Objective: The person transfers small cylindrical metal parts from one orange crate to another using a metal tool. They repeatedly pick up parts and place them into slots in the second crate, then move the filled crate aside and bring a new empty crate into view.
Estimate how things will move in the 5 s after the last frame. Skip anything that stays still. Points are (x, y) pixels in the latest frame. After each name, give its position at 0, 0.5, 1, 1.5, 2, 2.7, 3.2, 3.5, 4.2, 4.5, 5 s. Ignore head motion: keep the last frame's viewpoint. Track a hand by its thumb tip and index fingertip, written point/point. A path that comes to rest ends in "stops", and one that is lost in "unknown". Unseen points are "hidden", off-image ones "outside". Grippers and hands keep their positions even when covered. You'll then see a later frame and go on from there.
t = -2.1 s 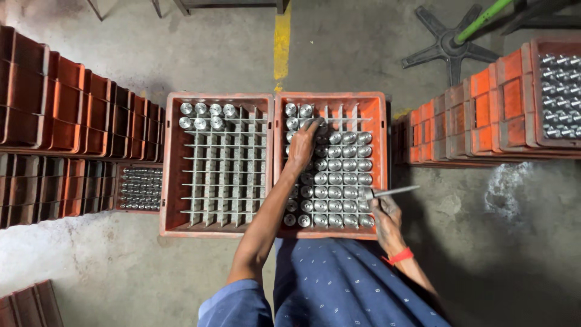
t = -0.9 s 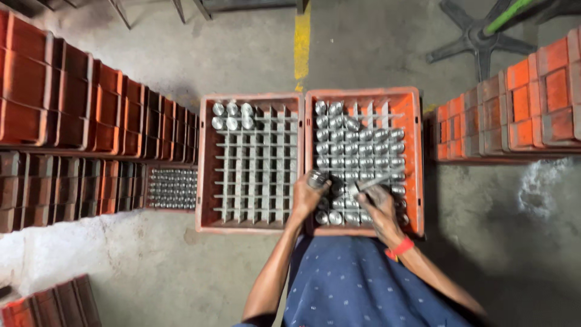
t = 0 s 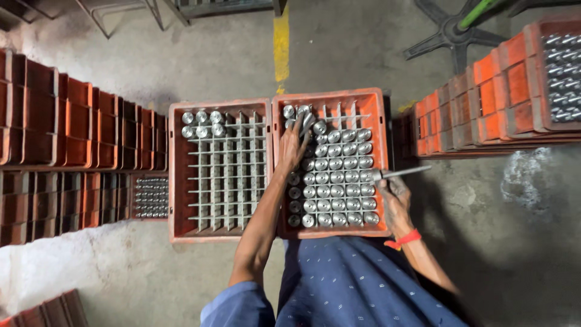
metal pin gauge tool with long handle: (398, 174) (397, 191) (386, 202) (351, 181) (363, 187) (403, 195) (396, 194) (394, 201) (351, 187) (348, 190) (405, 175)
shiny metal cylinder: (308, 121) (318, 111) stops
shiny metal cylinder: (218, 130) (218, 130) (216, 133) (310, 202) (336, 209) (332, 121) stops
shiny metal cylinder: (202, 132) (202, 132) (202, 132) (202, 132) (202, 132) (202, 132) (202, 132) (204, 133) (278, 184) (320, 213) (320, 155)
left hand: (311, 131)/(302, 112) (271, 132)/(265, 123) (234, 130)/(215, 125) (321, 205)/(312, 191) (346, 221)/(341, 203) (314, 128)/(324, 109) (279, 138)/(274, 128) (221, 135)/(199, 125) (297, 183)/(290, 179) (333, 222)/(327, 210) (330, 158)/(315, 143)
right hand: (379, 180)/(379, 172) (379, 198)/(379, 189) (370, 209)/(370, 198) (335, 199)/(335, 187) (353, 205)/(350, 193) (386, 199)/(385, 191) (378, 202)/(377, 193) (376, 208)/(376, 198) (338, 201)/(338, 191) (336, 212)/(333, 195) (388, 184)/(387, 174)

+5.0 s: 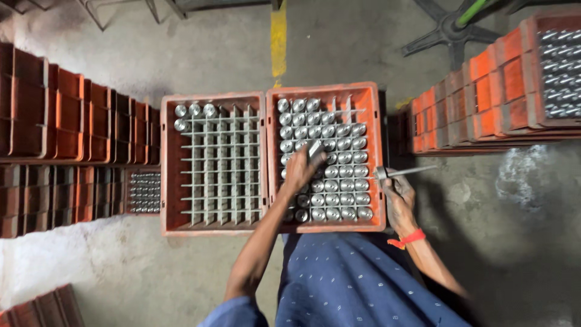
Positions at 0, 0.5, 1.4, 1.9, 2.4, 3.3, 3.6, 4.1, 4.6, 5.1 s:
metal pin gauge tool with long handle: (401, 172) (395, 192) (364, 190) (350, 185) (357, 186) (393, 191) (390, 200) (378, 199) (346, 181) (366, 184)
shiny metal cylinder: (315, 150) (328, 104) stops
shiny metal cylinder: (181, 125) (181, 125) (237, 165) (315, 203) (333, 201) (342, 115) stops
shiny metal cylinder: (210, 110) (210, 110) (210, 110) (210, 110) (210, 110) (210, 110) (214, 112) (204, 127) (315, 204) (341, 205)
left hand: (326, 154)/(312, 139) (294, 131)/(291, 121) (251, 155)/(256, 156) (317, 209)/(316, 196) (335, 214)/(332, 196) (281, 126)/(278, 117) (228, 114)/(205, 104) (220, 139)/(209, 124) (325, 214)/(322, 201) (348, 219)/(342, 206)
right hand: (384, 181)/(383, 171) (378, 198)/(377, 189) (349, 202)/(349, 192) (333, 203)/(334, 189) (342, 206)/(342, 191) (374, 198)/(373, 190) (372, 206)/(372, 197) (361, 207)/(362, 196) (331, 201)/(331, 187) (354, 205)/(350, 191)

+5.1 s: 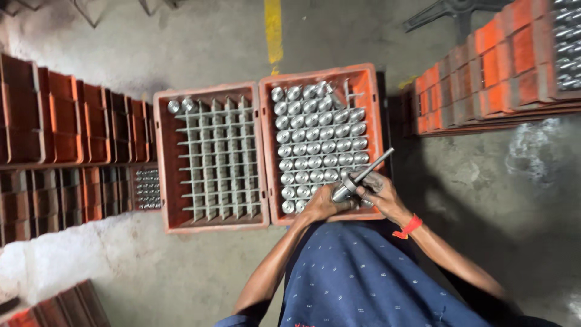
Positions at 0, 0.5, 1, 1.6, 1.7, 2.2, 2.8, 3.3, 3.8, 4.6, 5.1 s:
metal pin gauge tool with long handle: (369, 169) (431, 164) (423, 173) (416, 180) (410, 183) (393, 190) (349, 169) (401, 154) (398, 177) (386, 193) (349, 167)
shiny metal cylinder: (342, 193) (348, 98) (357, 99) stops
shiny metal cylinder: (188, 104) (188, 104) (188, 104) (188, 104) (190, 104) (183, 116) (313, 195) (323, 146) (344, 86) stops
shiny metal cylinder: (173, 106) (173, 106) (173, 106) (173, 106) (173, 106) (173, 106) (173, 106) (173, 106) (173, 106) (177, 109) (302, 189)
left hand: (352, 205)/(346, 193) (351, 105)/(356, 84) (299, 72)/(308, 76) (215, 111)/(187, 99) (212, 110)/(187, 97) (215, 119)/(198, 109) (331, 202)/(324, 185) (336, 153)/(319, 136) (318, 111)/(314, 103) (197, 111)/(177, 98) (319, 192)/(312, 178)
right hand: (357, 191)/(353, 177) (414, 167)/(415, 157) (404, 176)/(405, 166) (396, 185)/(395, 176) (391, 189)/(390, 180) (374, 199)/(375, 187) (334, 192)/(332, 177) (384, 165)/(381, 156) (379, 184)/(378, 174) (370, 199)/(369, 189) (334, 187)/(333, 174)

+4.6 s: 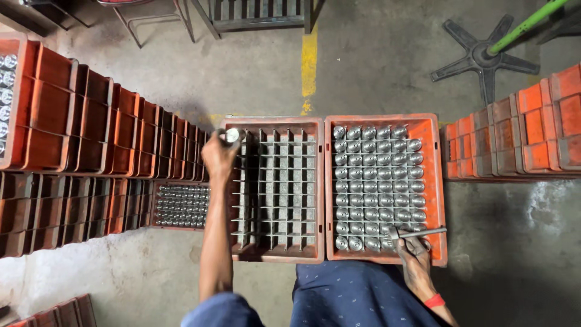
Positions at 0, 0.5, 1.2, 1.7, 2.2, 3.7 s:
metal pin gauge tool with long handle: (415, 234) (383, 205) (429, 203) (445, 235) (399, 227) (437, 193)
bright orange crate with dividers: (384, 189) (384, 189) (384, 189) (384, 189) (384, 189) (380, 223)
shiny metal cylinder: (369, 146) (369, 146) (369, 146) (369, 146) (369, 146) (419, 204)
shiny metal cylinder: (369, 133) (369, 133) (369, 133) (369, 133) (369, 133) (434, 201)
shiny metal cylinder: (384, 146) (384, 146) (384, 146) (384, 146) (384, 146) (426, 220)
shiny metal cylinder: (383, 133) (383, 133) (383, 133) (383, 133) (383, 133) (441, 216)
shiny metal cylinder: (399, 145) (399, 145) (399, 145) (399, 145) (399, 145) (432, 236)
shiny metal cylinder: (415, 145) (415, 145) (415, 145) (415, 145) (415, 145) (440, 252)
shiny metal cylinder: (399, 132) (399, 132) (399, 132) (399, 132) (399, 132) (446, 231)
shiny metal cylinder: (231, 135) (342, 224) (362, 204) (400, 129) (408, 130) (445, 245)
left hand: (238, 136)/(221, 123) (349, 227)/(342, 212) (367, 212)/(355, 195) (378, 145)/(392, 123) (408, 239)/(406, 218) (312, 234)/(300, 235)
right hand: (398, 239)/(397, 228) (367, 224)/(365, 211) (411, 210)/(409, 200) (429, 237)/(426, 227) (364, 249)/(371, 241) (429, 210)/(443, 209)

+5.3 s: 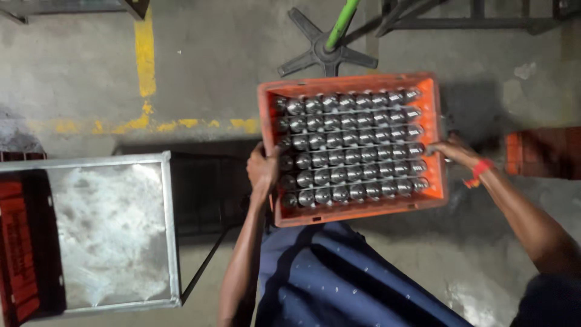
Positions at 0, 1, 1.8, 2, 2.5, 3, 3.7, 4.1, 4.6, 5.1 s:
metal pin gauge tool with long handle: (443, 132) hidden (199, 287) (171, 278) (98, 202) (219, 210) (239, 210) (242, 216) (134, 260) (54, 319)
bright orange crate with dividers: (352, 150) (373, 117) hidden hidden hidden hidden hidden hidden hidden hidden
faded orange crate with dividers: outside outside outside outside outside (89, 230) (113, 229) (107, 235) (80, 241) (80, 241)
shiny metal cylinder: (398, 134) (416, 112) hidden hidden hidden hidden hidden hidden hidden hidden
shiny metal cylinder: (415, 132) (431, 111) hidden hidden hidden hidden hidden hidden hidden hidden
shiny metal cylinder: (399, 152) (417, 129) hidden hidden hidden hidden hidden hidden hidden hidden
shiny metal cylinder: (416, 150) (432, 129) hidden hidden hidden hidden hidden hidden hidden hidden
shiny metal cylinder: (401, 169) (418, 146) hidden hidden hidden hidden hidden hidden hidden hidden
shiny metal cylinder: (403, 186) (419, 164) hidden hidden hidden hidden hidden hidden hidden hidden
shiny metal cylinder: (418, 167) (433, 145) hidden hidden hidden hidden hidden hidden hidden hidden
shiny metal cylinder: (419, 184) (434, 164) hidden hidden hidden hidden hidden hidden hidden hidden
left hand: (277, 146)/(261, 142) (187, 298)/(192, 282) (130, 326)/(139, 286) (118, 323)/(113, 297) outside (120, 251)/(109, 230) (146, 245)/(132, 224) (142, 256)/(128, 230) outside/(45, 323) outside
right hand: (423, 149)/(424, 146) (395, 221)/(405, 230) (194, 300)/(195, 290) (168, 283)/(172, 278) (77, 219)/(102, 205) (202, 216)/(216, 196) (223, 210)/(237, 197) (229, 208)/(243, 197) (120, 248)/(127, 249) (35, 323)/(61, 318)

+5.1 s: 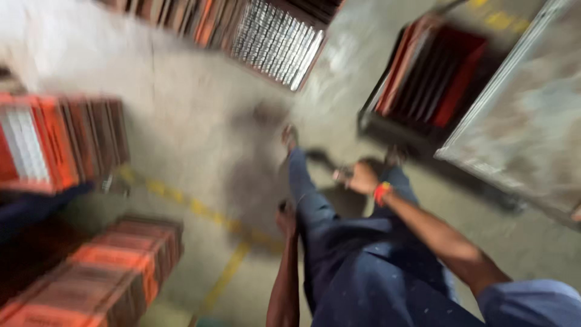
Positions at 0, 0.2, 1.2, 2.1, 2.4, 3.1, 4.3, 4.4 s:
metal pin gauge tool with long handle: (343, 175) (330, 154) (311, 95) hidden hidden (464, 209) (487, 210) (478, 206)
brownish orange crate full of metal parts: (275, 44) (275, 44) (266, 63) (306, 107) (309, 137) (423, 203) outside outside
left hand: (288, 195)/(286, 195) (286, 184)/(279, 186) (269, 197)/(267, 196) (307, 97)/(299, 94) (285, 126)/(280, 122) (310, 139)/(297, 133) outside outside
right hand: (331, 170)/(340, 176) (318, 142)/(321, 153) (297, 88)/(303, 91) (324, 159)/(332, 157) (331, 187)/(341, 179) (448, 213)/(452, 212) (496, 190)/(482, 177) (490, 182)/(475, 173)

